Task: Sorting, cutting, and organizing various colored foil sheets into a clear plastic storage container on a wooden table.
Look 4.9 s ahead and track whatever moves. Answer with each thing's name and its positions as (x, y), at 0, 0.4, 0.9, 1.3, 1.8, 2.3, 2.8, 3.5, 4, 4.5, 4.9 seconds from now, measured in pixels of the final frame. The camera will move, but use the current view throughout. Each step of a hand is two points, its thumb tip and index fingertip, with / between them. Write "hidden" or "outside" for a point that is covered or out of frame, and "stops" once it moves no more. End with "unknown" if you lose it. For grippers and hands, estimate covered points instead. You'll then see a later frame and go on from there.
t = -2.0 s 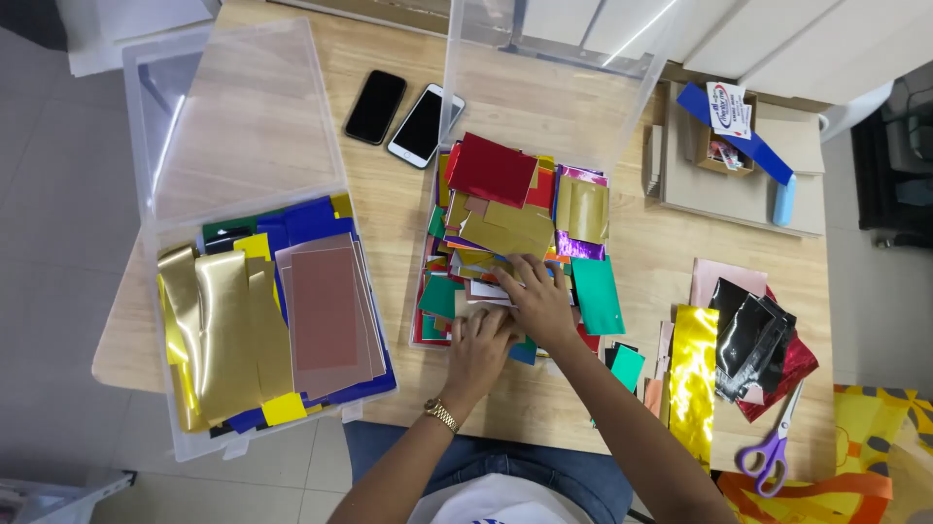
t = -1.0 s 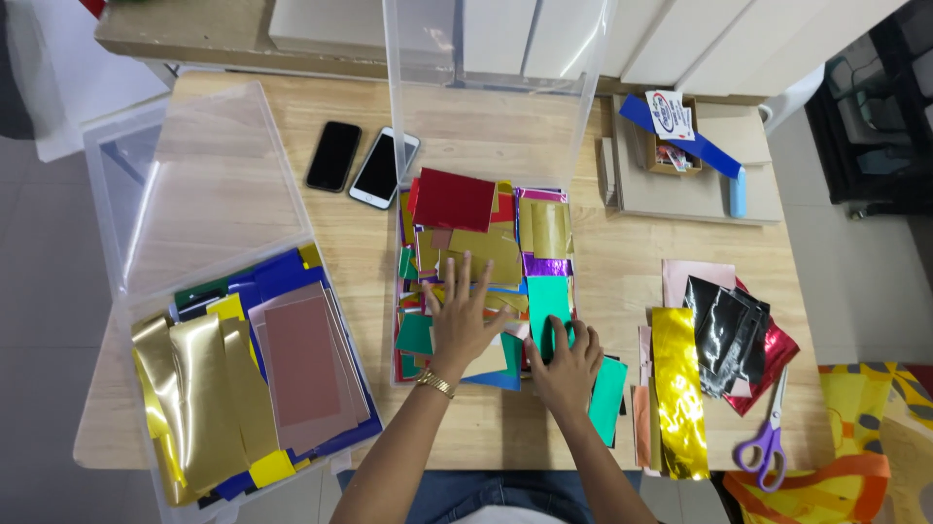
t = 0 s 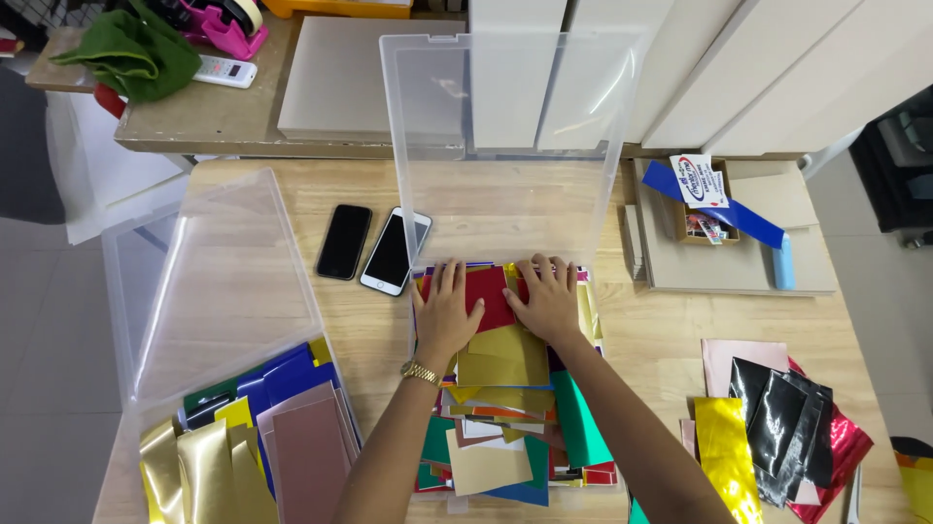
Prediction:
green foil sheet: (580, 419) (580, 419) (580, 419) (580, 419) (580, 419) (580, 420) (584, 422) outside outside outside outside
purple-handled scissors: (854, 502) (854, 502) (854, 502) (854, 502) (854, 502) (854, 502) (854, 502) (854, 502) (854, 502) outside outside
left hand: (480, 301)/(466, 263) (488, 314)/(479, 276) (500, 316)/(481, 274) (529, 371)/(524, 314) (525, 518)/(534, 462) (547, 502)/(533, 449) (441, 407)/(402, 370) (527, 494)/(529, 424) outside outside/(551, 521) outside/(545, 507)
right hand: (505, 291)/(517, 265) (500, 295)/(514, 284) (530, 300)/(548, 269) (529, 315)/(546, 287) (569, 469)/(583, 413) (556, 474)/(565, 435) (607, 475)/(612, 464) outside outside outside outside

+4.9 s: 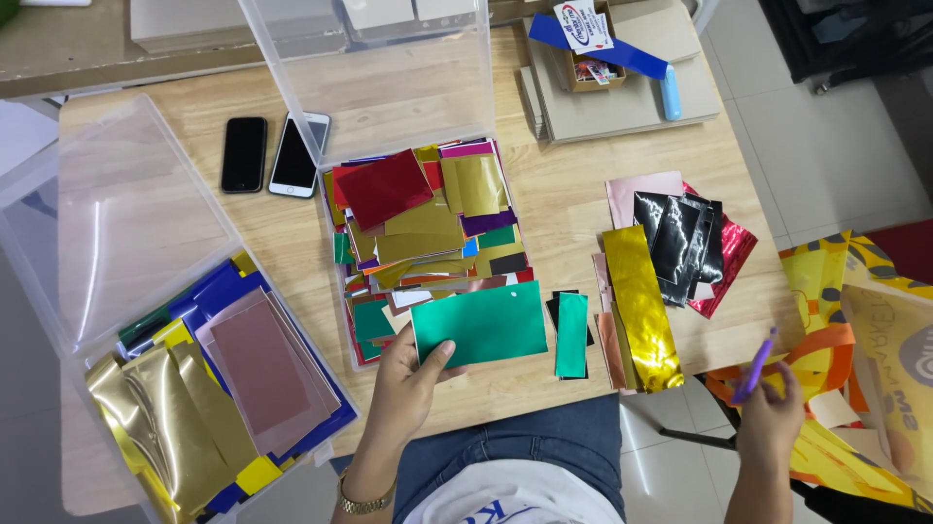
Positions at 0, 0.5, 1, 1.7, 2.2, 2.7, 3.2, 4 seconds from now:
green foil sheet: (480, 325) (485, 321) (494, 342) (502, 361) (478, 369) (518, 294) (529, 294) (518, 297)
small green foil offcut: hidden hidden hidden (554, 356) (524, 366) stops
purple-handled scissors: (757, 364) (546, 435) (545, 425) (548, 409) (529, 402) (689, 371) (754, 338) (751, 338)
left hand: (450, 343)/(450, 315) (456, 343)/(453, 316) (463, 363)/(463, 341) (483, 375)/(483, 348) (471, 378)/(468, 356) (505, 281)/(514, 259) (540, 293)/(540, 264) (631, 409)/(623, 355)
right hand: (748, 375)/(778, 363) (536, 502)/(521, 454) (526, 476)/(520, 437) (526, 447)/(522, 425) (512, 424)/(515, 429) (682, 393)/(693, 359) (741, 364)/(761, 347) (635, 342)/(646, 337)

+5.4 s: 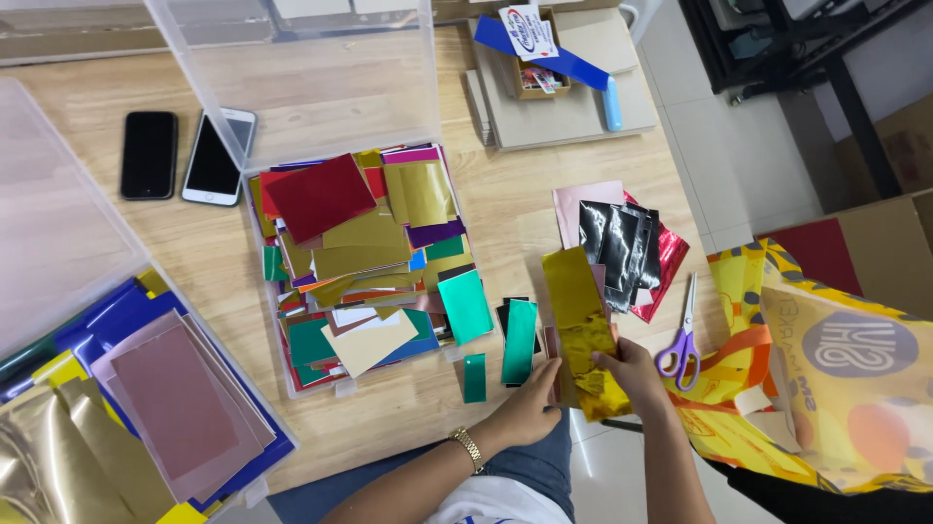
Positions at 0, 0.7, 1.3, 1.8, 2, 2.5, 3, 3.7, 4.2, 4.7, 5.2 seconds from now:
bunch of gold and copper foil strips: (583, 332) (432, 255) (435, 241) (442, 257) (448, 257) (432, 198) stops
bunch of black foil strips: (628, 253) (628, 253) (628, 253) (628, 253) (628, 243) (651, 252) (550, 310) (476, 261) (454, 292) (448, 264) (466, 272)
square black foil sheet: (595, 233) (595, 233) (595, 233) (595, 233) (590, 238) (603, 242) (516, 296) (293, 286) (306, 286) stops
left hand: (560, 407)/(558, 357) (427, 320)/(414, 270) (451, 326)/(429, 277) (451, 281)/(455, 241) (461, 277)/(458, 236) (442, 323)/(427, 280) (515, 331)/(507, 299) (282, 318)/(228, 299) (445, 309)/(410, 255) (440, 300)/(451, 254) (463, 300)/(455, 256)
right hand: (593, 354)/(592, 348) (446, 276)/(465, 232) (445, 292)/(451, 255) (569, 265)/(602, 248) (599, 251)/(667, 234) (638, 253)/(652, 246) (541, 320)/(538, 291) (480, 265)/(483, 237) (457, 302)/(456, 267) (457, 285)/(453, 259) (559, 269)/(586, 252)

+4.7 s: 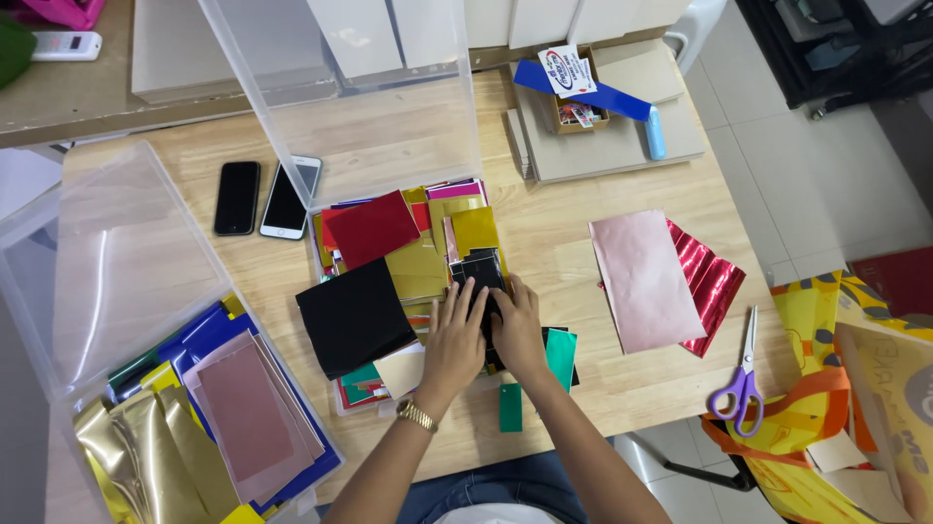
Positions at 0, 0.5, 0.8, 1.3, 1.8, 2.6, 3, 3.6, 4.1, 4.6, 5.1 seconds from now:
square black foil sheet: (356, 317) (356, 317) (356, 317) (357, 316) (349, 322) (349, 322) (349, 322) (349, 322) (349, 322) (353, 323) (262, 384)
rose-pink foil sheet: (646, 281) (646, 281) (650, 279) (618, 273) (638, 341) (722, 446) (758, 473) (463, 379) (473, 405) (571, 340) (440, 255)
crinkled red foil sheet: (707, 287) (707, 287) (711, 271) (682, 233) (566, 307) (487, 347) (485, 358) (404, 363) (425, 366) (517, 306) (416, 208)
left hand: (477, 331)/(487, 287) (499, 332)/(493, 289) (472, 348)/(448, 302) (345, 319)/(287, 276) (549, 433)/(529, 332) (507, 446)/(505, 365) (452, 392)/(468, 357) (409, 431)/(381, 372) (433, 418)/(398, 356) (339, 329)/(314, 274) (217, 392)/(216, 352)
right hand: (495, 316)/(491, 291) (599, 302)/(628, 285) (631, 301)/(685, 274) (657, 281)/(664, 264) (617, 332)/(595, 318) (672, 376)/(649, 382) (693, 402)/(676, 403) (518, 362)/(522, 371) (514, 384)/(518, 352) (606, 336)/(613, 311) (461, 274)/(465, 255)

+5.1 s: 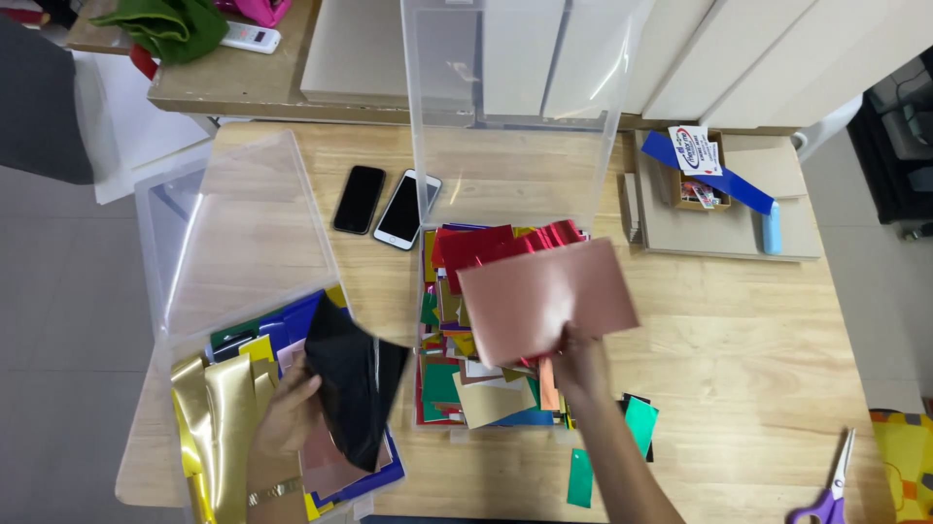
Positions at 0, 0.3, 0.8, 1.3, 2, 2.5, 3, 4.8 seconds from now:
small green foil offcut: (580, 477) (580, 477) (580, 477) (580, 477) (580, 477) (582, 484) (633, 441) hidden
square black foil sheet: (354, 381) (345, 400) (401, 397) (490, 376) stops
rose-pink foil sheet: (548, 300) (504, 284) stops
crinkled red foil sheet: (525, 247) (496, 242) stops
stacked green and black foil strips: (637, 429) (637, 429) (637, 429) (637, 429) (635, 446) (656, 453) (664, 479) (888, 339)
left hand: (322, 380)/(323, 341) (314, 402)/(314, 372) (367, 413)/(360, 379) (470, 402)/(437, 359) (534, 434)/(533, 377) (574, 516)/(590, 471) (633, 499)/(644, 469) unknown
right hand: (563, 323)/(568, 305) (510, 306)/(529, 292) (547, 385)/(528, 373) (517, 407)/(524, 372) (618, 445)/(676, 439) (647, 460)/(686, 433) (644, 474)/(652, 446) (889, 359)/(876, 348)

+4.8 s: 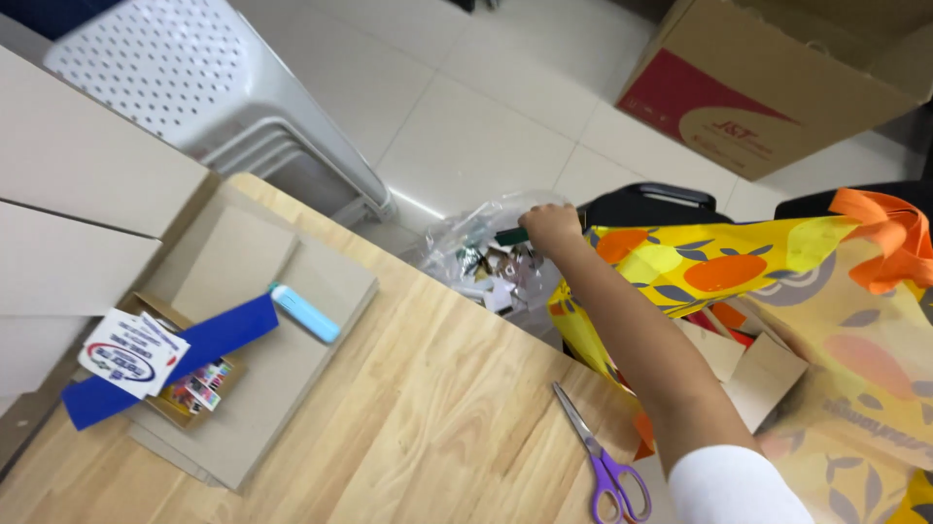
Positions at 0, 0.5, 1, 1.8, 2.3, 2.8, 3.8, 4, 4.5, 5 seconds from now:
clear lidded container of small foil scraps: outside outside outside outside outside outside outside outside outside (402, 521)
right hand: (537, 233)/(523, 229) (572, 225)/(561, 206) outside/(696, 519) outside outside outside (288, 433)/(276, 424) (279, 426)/(284, 431) (279, 383)/(255, 364) (267, 394)/(251, 401)

